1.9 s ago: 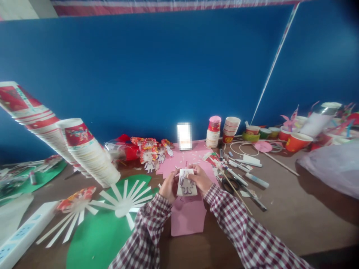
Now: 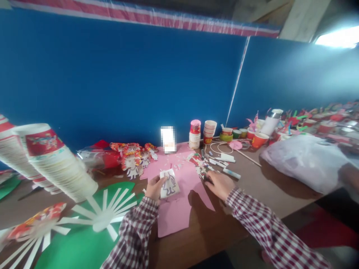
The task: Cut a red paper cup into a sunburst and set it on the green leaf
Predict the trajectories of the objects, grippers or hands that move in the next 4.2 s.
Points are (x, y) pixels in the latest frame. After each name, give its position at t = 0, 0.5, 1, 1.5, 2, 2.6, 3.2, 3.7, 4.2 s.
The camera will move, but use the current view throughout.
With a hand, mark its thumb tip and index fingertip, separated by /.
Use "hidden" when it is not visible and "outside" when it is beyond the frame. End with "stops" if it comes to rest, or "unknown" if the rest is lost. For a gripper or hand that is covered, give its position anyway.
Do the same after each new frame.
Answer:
black-handled scissors: (205, 178) (205, 178) (205, 178) (212, 185) (210, 185) (178, 169) stops
thin wooden stick: (206, 173) (217, 177) (213, 177) (219, 178) stops
right hand: (206, 181)/(207, 180) (223, 178)/(219, 177) (215, 182)/(213, 180) (216, 189)/(214, 186) (207, 189)/(204, 181) (175, 178)/(177, 171) stops

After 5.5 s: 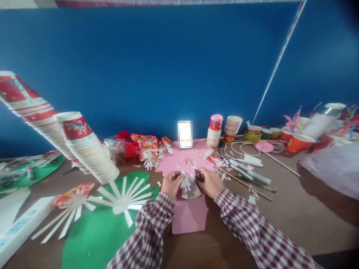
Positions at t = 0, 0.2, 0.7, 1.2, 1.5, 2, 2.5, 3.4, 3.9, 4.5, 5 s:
left hand: (185, 174)/(184, 175) (186, 175)/(184, 175) (185, 174)/(184, 174) (185, 173)/(182, 174) (184, 173)/(177, 167) (184, 172)/(177, 168) (189, 176)/(183, 169) (192, 179)/(191, 179) stops
right hand: (198, 178)/(197, 175) (197, 178)/(195, 173) (198, 177)/(196, 169) stops

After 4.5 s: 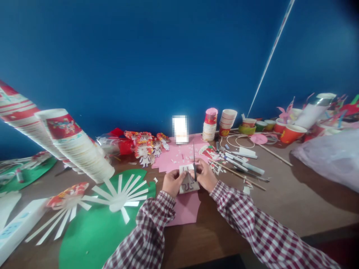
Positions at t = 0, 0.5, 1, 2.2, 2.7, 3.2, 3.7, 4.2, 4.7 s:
white paper piece with cartoon figure cutout: (188, 179) (188, 180) (188, 180) (177, 172) (178, 173) stops
black-handled scissors: (195, 165) (195, 165) (195, 165) (197, 164) (199, 165) (202, 163) stops
left hand: (187, 172)/(187, 172) (187, 172)/(187, 173) (189, 173)/(187, 173) (174, 165)/(173, 165) (176, 166)/(176, 167) stops
right hand: (189, 171)/(191, 162) (189, 172)/(191, 162) (189, 172)/(191, 162) (199, 170)/(197, 160) (202, 168)/(204, 167) (201, 167)/(204, 167) (206, 168)/(209, 167) (206, 168)/(207, 163) (207, 167)/(206, 166)

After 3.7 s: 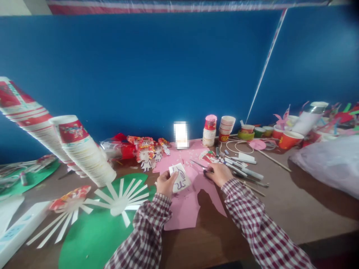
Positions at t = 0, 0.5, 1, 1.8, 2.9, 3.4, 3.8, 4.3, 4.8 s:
white paper piece with cartoon figure cutout: (179, 178) (180, 179) (180, 178) (189, 185) stops
black and silver pen: (257, 182) (257, 182) (257, 182) (257, 182) (257, 182) (257, 182) (257, 182) (257, 182) (243, 176)
left hand: (178, 171)/(177, 171) (178, 171)/(177, 172) (178, 171)/(178, 173) (187, 179)/(188, 180) (181, 187)/(188, 183) (180, 191)/(189, 187) (181, 192)/(188, 187) (179, 192)/(188, 188) (178, 192)/(188, 188)
right hand: (206, 172)/(209, 172) (206, 173)/(207, 168) (206, 172)/(206, 170) (189, 173)/(188, 167) (188, 177)/(187, 169) (188, 177)/(186, 169) (188, 177)/(185, 169) (191, 175)/(190, 167) (246, 176)/(245, 176)

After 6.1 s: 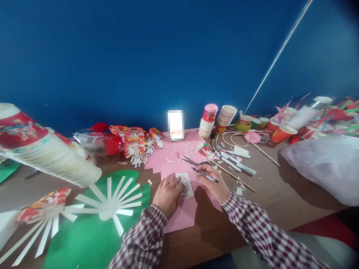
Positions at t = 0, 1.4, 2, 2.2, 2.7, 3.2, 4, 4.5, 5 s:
black and silver pen: (205, 176) (202, 173) (199, 173) stops
right hand: (198, 176)/(198, 170) (192, 178)/(191, 179) (191, 178)/(190, 179) stops

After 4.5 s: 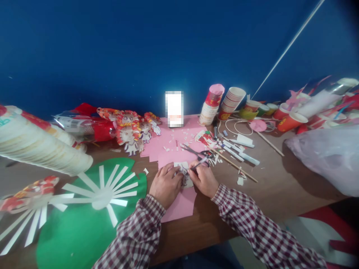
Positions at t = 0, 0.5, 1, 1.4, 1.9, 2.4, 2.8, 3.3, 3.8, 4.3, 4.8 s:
black and silver pen: (199, 163) (198, 163) (198, 163) (198, 163) (204, 160) (206, 160) (204, 161) (199, 163) stops
right hand: (190, 170)/(189, 170) (189, 171)/(189, 171) (190, 171)/(189, 171) (190, 172)/(189, 171) (194, 166)/(194, 168) (195, 165)/(196, 168) (194, 167)/(193, 169) (191, 170)/(191, 171) stops

